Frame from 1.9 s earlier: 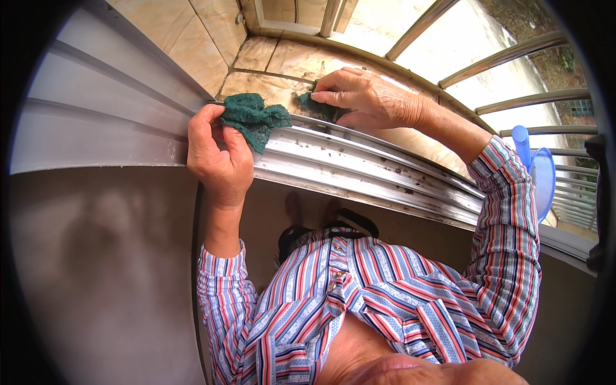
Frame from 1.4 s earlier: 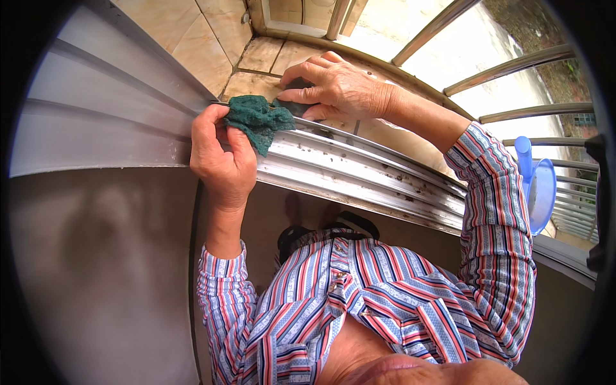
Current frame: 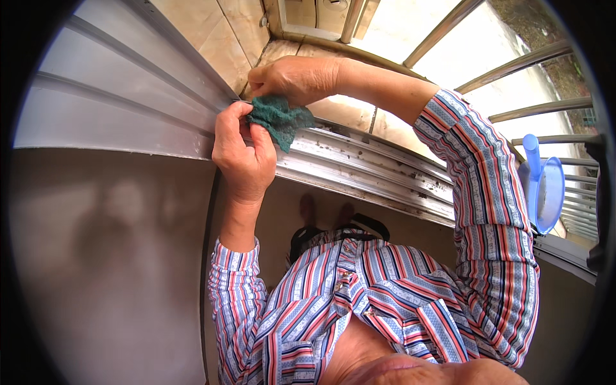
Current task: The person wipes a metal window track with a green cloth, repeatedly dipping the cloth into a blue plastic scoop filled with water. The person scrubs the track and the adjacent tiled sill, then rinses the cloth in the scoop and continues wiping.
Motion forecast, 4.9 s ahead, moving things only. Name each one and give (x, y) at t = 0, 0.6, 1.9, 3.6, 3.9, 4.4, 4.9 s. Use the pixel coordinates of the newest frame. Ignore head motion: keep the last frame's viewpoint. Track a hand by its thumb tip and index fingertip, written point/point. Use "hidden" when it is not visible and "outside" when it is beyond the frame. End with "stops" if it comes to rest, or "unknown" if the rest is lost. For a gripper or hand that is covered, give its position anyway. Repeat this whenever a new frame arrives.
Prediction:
green scouring cloth: (279, 118) (279, 117) hidden hidden hidden (409, 65) (264, 119)
ragged dark green scouring cloth: hidden (456, 108) (504, 128) (521, 104) (513, 108) (501, 130) (440, 164)
left hand: (250, 122)/(246, 104) (249, 121)/(248, 101) (504, 115)/(502, 110) (530, 98)/(522, 88) (518, 97)/(516, 91) (407, 56)/(416, 56) (246, 123)/(257, 91)
right hand: (280, 104)/(262, 104) (454, 95)/(449, 108) (510, 129)/(507, 122) (530, 96)/(524, 90) (520, 103)/(518, 95) (509, 125)/(505, 118) (440, 164)/(437, 160)

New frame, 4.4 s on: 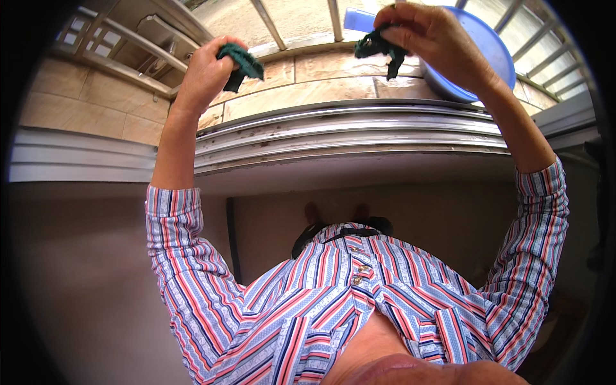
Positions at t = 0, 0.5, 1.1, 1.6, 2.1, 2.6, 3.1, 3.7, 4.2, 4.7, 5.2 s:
green scouring cloth: (241, 64) (192, 153) (219, 154) (215, 161) (220, 178) (221, 185) (227, 183) (228, 181) (236, 178) (241, 174) (243, 162)
ragged dark green scouring cloth: (381, 49) (345, 130) (229, 131) (273, 128) (277, 140) (198, 153) (233, 145) (206, 150) (195, 151) (174, 148) (179, 135)
left hand: (229, 61)/(244, 52) (180, 161)/(175, 139) (192, 168)/(189, 145) (191, 174)/(183, 152) (200, 174)/(188, 157) (201, 178)/(189, 160) (198, 181)/(193, 161) (198, 183)/(192, 162) (205, 179)/(192, 163) (207, 177)/(194, 164) (204, 166)/(193, 148)
right hand: (385, 35)/(380, 31) (348, 130)/(337, 128) (237, 142)/(230, 142) (300, 105)/(289, 102) (277, 152)/(292, 127) (204, 170)/(213, 143) (236, 169)/(255, 136) (215, 164)/(221, 139) (207, 145)/(195, 140) (181, 141)/(165, 136) (174, 114)/(184, 107)

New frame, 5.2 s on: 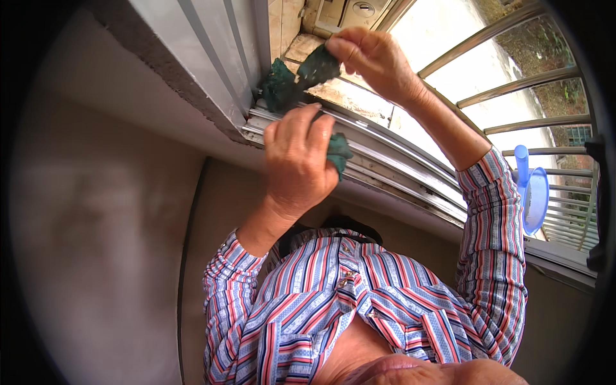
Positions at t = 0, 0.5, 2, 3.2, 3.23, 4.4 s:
green scouring cloth: (337, 152) (389, 151) stops
ragged dark green scouring cloth: (296, 77) (360, 32) (309, 81) (307, 81) (308, 81) (552, 142)
left hand: (325, 144)/(334, 114) (328, 89)/(306, 58) (294, 76)/(287, 70) (304, 77)/(307, 87) (305, 77)/(309, 85) (554, 135)/(546, 131)
right hand: (325, 48)/(326, 48) outside/(349, 14) (333, 108)/(343, 102) (307, 106)/(324, 96) (307, 105)/(324, 96) (544, 149)/(545, 145)

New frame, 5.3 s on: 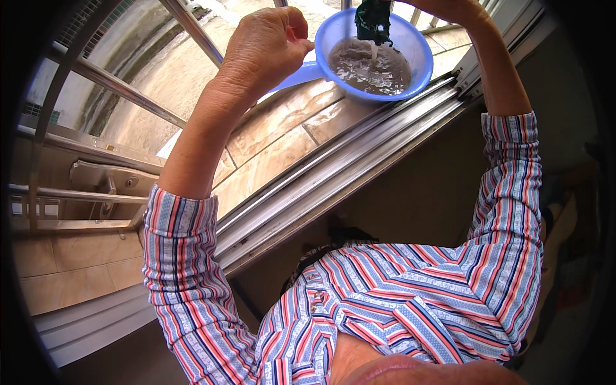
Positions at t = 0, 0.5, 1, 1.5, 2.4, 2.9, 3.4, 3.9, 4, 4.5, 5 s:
ragged dark green scouring cloth: (373, 21) (330, 8) (203, 139) (174, 181) (182, 187) (187, 184) (185, 193) (184, 195) (185, 198) (183, 194) (186, 191)
left hand: (312, 43)/(306, 38) (299, 54)/(283, 20) (203, 141)/(196, 128) (163, 184)/(161, 175) (176, 204)/(174, 184) (181, 194)/(188, 183) (177, 194)/(174, 190) (178, 201)/(180, 205) (180, 205)/(184, 205) (182, 203)/(187, 204) (184, 198)/(185, 207)
right hand: (380, 0)/outside outside (206, 136)/(209, 125) (188, 176)/(184, 170) (210, 191)/(199, 183) (193, 173)/(190, 164) (209, 204)/(205, 187) (207, 216)/(207, 191) (204, 220)/(205, 195) (194, 214)/(204, 198) (198, 214)/(205, 193)

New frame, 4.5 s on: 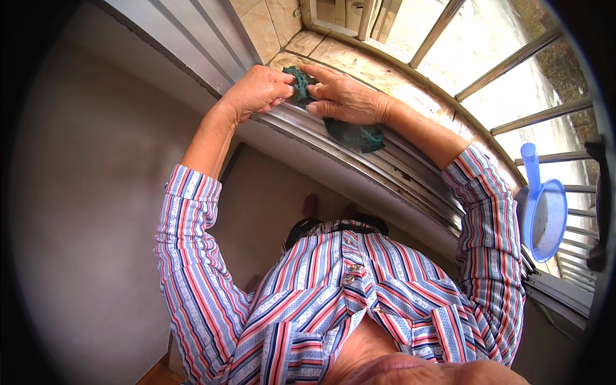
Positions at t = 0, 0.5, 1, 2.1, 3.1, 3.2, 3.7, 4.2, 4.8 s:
ragged dark green scouring cloth: (299, 84) (305, 82) (313, 75) (527, 76) (539, 80) (546, 70) (543, 66) (546, 69) (522, 70)
left hand: (291, 92)/(294, 97) (298, 88)/(295, 97) (310, 75)/(305, 91) (527, 66)/(518, 60) (536, 84)/(540, 65) (544, 82)/(539, 70) (538, 51)/(542, 50) (550, 63)/(550, 66) (531, 63)/(531, 65)
right hand: (307, 110)/(315, 102) (309, 113)/(319, 97) (318, 102)/(323, 86) (531, 87)/(530, 80) (543, 69)/(545, 65) (557, 64)/(557, 62) (549, 69)/(549, 59) (525, 63)/(524, 54) (510, 86)/(512, 75)

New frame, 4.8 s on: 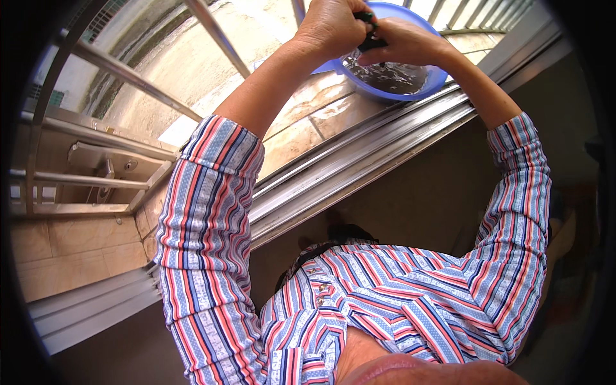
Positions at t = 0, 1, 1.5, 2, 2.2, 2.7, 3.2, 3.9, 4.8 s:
ragged dark green scouring cloth: (369, 33) (146, 205) (152, 212) (157, 218) (185, 221) (145, 219) (139, 197) (151, 232) (150, 232)
left hand: (365, 20)/(370, 20) (141, 204)/(136, 202) (150, 221)/(140, 209) (170, 248)/(159, 237) (175, 253)/(166, 245) (176, 253)/(168, 247) (174, 255)/(165, 251) (172, 257)/(164, 253) unknown
right hand: (370, 59)/(371, 43) (160, 211)/(150, 202) (167, 214)/(168, 208) (177, 225)/(181, 217) (198, 223)/(202, 216) (143, 213)/(137, 205) (126, 192)/(126, 184) (155, 234)/(149, 230) (157, 232)/(146, 228)

